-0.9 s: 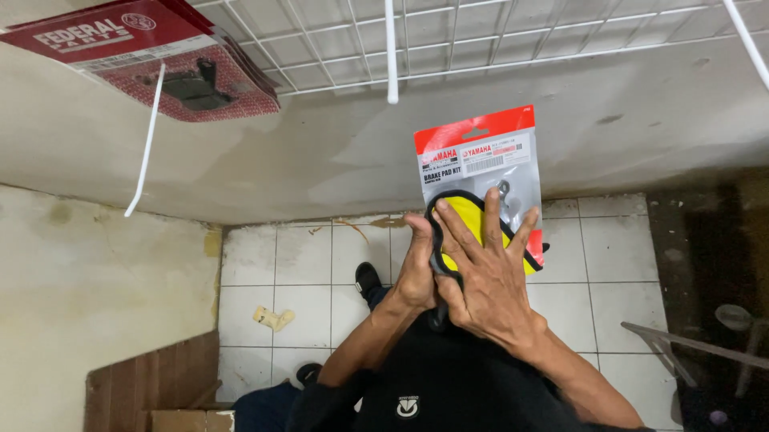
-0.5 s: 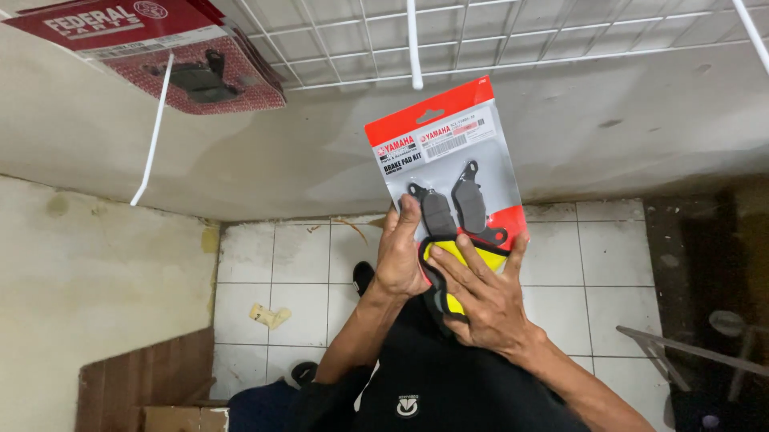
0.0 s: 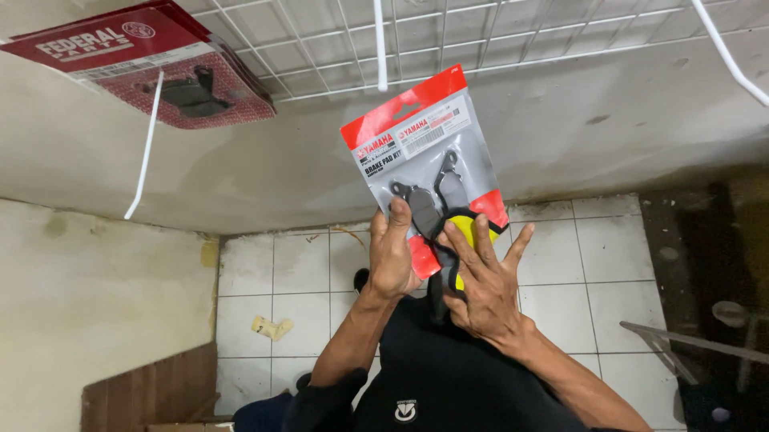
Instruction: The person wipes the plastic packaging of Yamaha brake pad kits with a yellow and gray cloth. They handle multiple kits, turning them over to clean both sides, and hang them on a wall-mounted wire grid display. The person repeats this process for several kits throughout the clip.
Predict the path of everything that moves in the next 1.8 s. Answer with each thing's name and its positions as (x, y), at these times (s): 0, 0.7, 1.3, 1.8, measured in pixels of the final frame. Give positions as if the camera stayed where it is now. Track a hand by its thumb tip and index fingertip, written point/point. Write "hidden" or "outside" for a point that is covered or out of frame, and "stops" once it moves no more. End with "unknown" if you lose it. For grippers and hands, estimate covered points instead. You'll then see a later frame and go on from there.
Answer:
Yamaha brake pad kit package: (427, 174) (449, 209) (442, 207) (434, 202)
yellow and gray cloth: (464, 254) (473, 239) (480, 229) (491, 221)
left hand: (393, 194)/(418, 195) (425, 219)/(448, 221) (413, 220)/(441, 220) (399, 214)/(428, 214)
right hand: (441, 296)/(440, 232) (466, 232)/(463, 184) (475, 220)/(477, 168) (476, 226)/(472, 177)

